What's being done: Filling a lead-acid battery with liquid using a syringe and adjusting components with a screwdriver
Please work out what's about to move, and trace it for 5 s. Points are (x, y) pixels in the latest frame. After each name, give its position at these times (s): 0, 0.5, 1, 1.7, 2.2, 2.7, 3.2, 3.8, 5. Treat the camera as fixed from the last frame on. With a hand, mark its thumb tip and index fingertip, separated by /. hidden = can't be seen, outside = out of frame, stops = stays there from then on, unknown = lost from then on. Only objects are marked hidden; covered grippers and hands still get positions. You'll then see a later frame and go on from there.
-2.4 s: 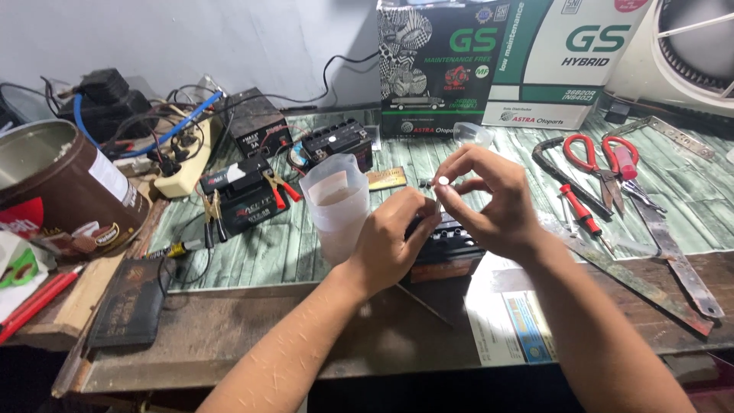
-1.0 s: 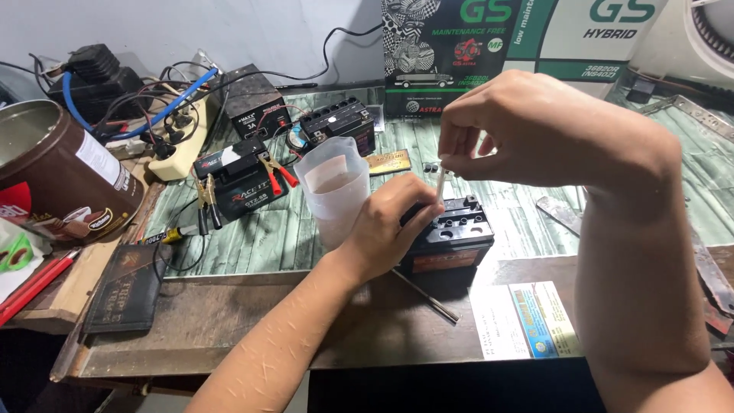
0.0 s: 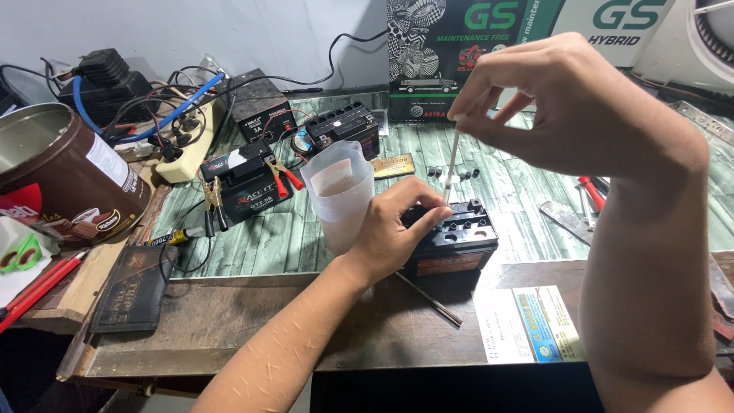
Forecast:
right hand: (454, 133)/(462, 125) (444, 175)/(456, 166) (451, 173)/(457, 172) (445, 152)/(455, 126) (440, 124)/(461, 99) (442, 134)/(460, 111) (445, 174)/(460, 165) (452, 168)/(463, 163) (451, 124)/(473, 94)

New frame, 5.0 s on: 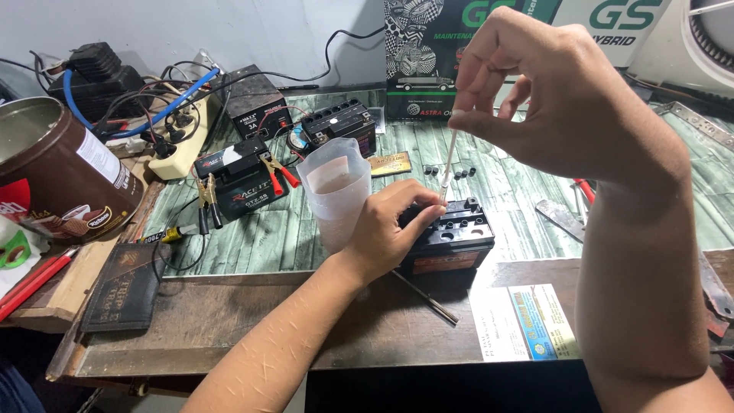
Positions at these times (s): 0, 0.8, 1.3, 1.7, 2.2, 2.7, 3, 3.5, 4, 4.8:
right hand: (449, 121)/(470, 90) (448, 176)/(454, 170) (455, 175)/(463, 173) (452, 157)/(461, 162) (442, 137)/(453, 140) (441, 158)/(454, 145) (451, 166)/(462, 166) (452, 171)/(475, 168) (444, 151)/(471, 151) (448, 136)/(476, 135)

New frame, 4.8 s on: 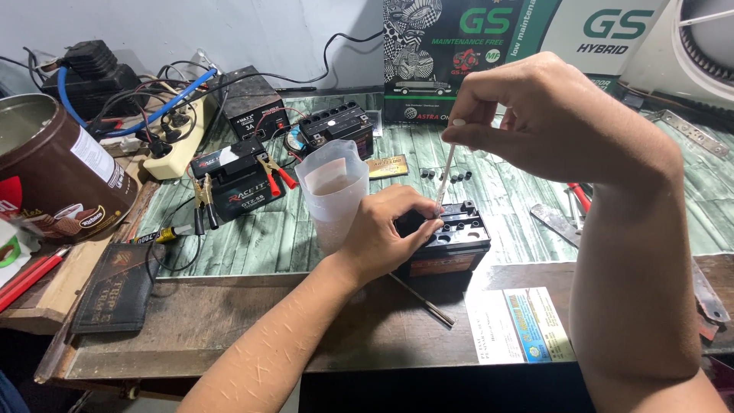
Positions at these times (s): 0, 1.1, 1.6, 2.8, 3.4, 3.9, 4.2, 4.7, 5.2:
right hand: (446, 139)/(473, 138) (448, 140)/(469, 139) (448, 141)/(472, 139) (449, 140)/(472, 140) (448, 140)/(475, 139) (449, 141)/(475, 141) (451, 141)/(474, 141) (450, 143)/(474, 142) (450, 157)/(463, 144)

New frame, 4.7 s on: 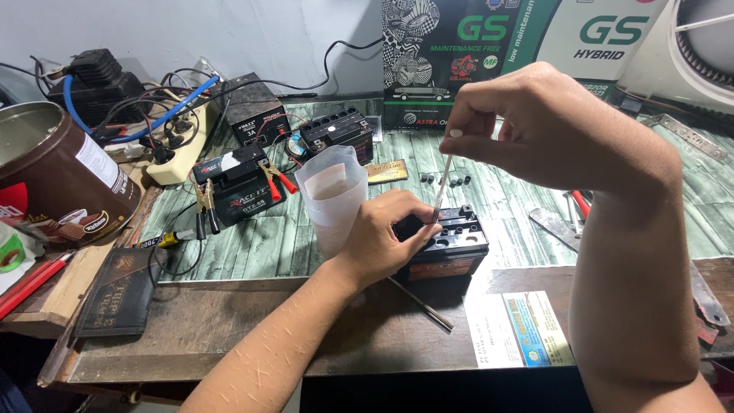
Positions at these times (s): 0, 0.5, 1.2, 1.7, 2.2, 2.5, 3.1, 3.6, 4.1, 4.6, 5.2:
small clear syringe with white plunger: (440, 190) (442, 190) (425, 168) (313, 49) (339, 86) (349, 86) (335, 94) (334, 105) (334, 121) (365, 105) (447, 171)
left hand: (440, 225)/(434, 221) (440, 225)/(434, 221) (435, 205)/(434, 195) (329, 73)/outside (345, 92)/(330, 92) (345, 112)/(349, 64) (343, 81)/outside (343, 94)/(343, 15) (344, 103)/(346, 85) (375, 88)/(370, 63) (458, 150)/(457, 146)
right hand: (445, 148)/(468, 148) (445, 162)/(458, 149) (428, 153)/(436, 124) (410, 127)/(443, 7) (346, 151)/(355, 137) (347, 135)/(364, 139) (343, 137)/(357, 128) (357, 121)/(374, 116) (353, 137)/(371, 135) (348, 144)/(381, 146) (424, 195)/(439, 206)

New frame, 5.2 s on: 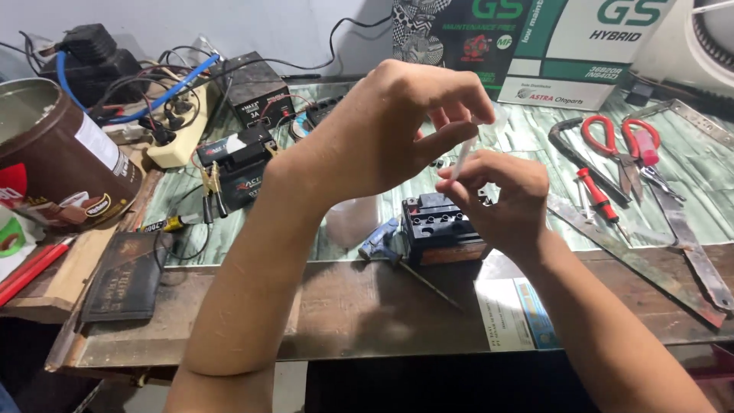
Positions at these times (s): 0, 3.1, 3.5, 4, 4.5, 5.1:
small clear syringe with white plunger: (464, 153) (418, 186) (414, 189) (423, 181) stops
right hand: (437, 178)/(452, 189) (410, 214)/(417, 208) (410, 216)/(420, 212) (411, 215)/(423, 213) (418, 217)/(416, 206) (420, 218)/(421, 210)

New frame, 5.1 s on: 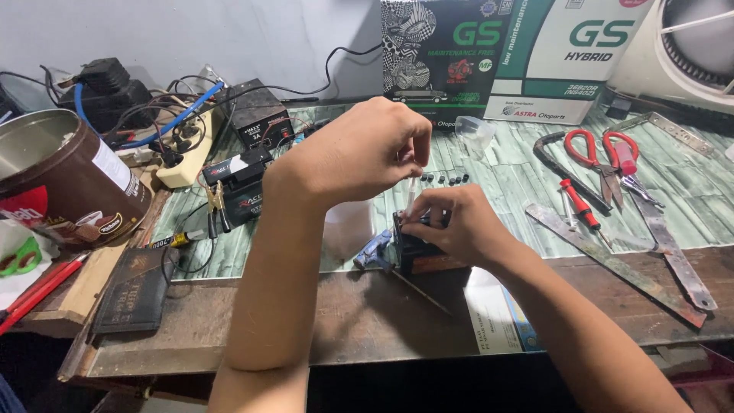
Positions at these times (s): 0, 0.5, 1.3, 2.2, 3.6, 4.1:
left hand: (417, 166)/(420, 168) (396, 161)/(409, 177) (409, 146)/(417, 154) (401, 164)/(411, 179) (409, 155)/(409, 168) (414, 133)/(416, 145)
right hand: (409, 230)/(409, 222) (412, 211)/(411, 209) (408, 215)/(409, 213) (405, 221)/(411, 215) stops

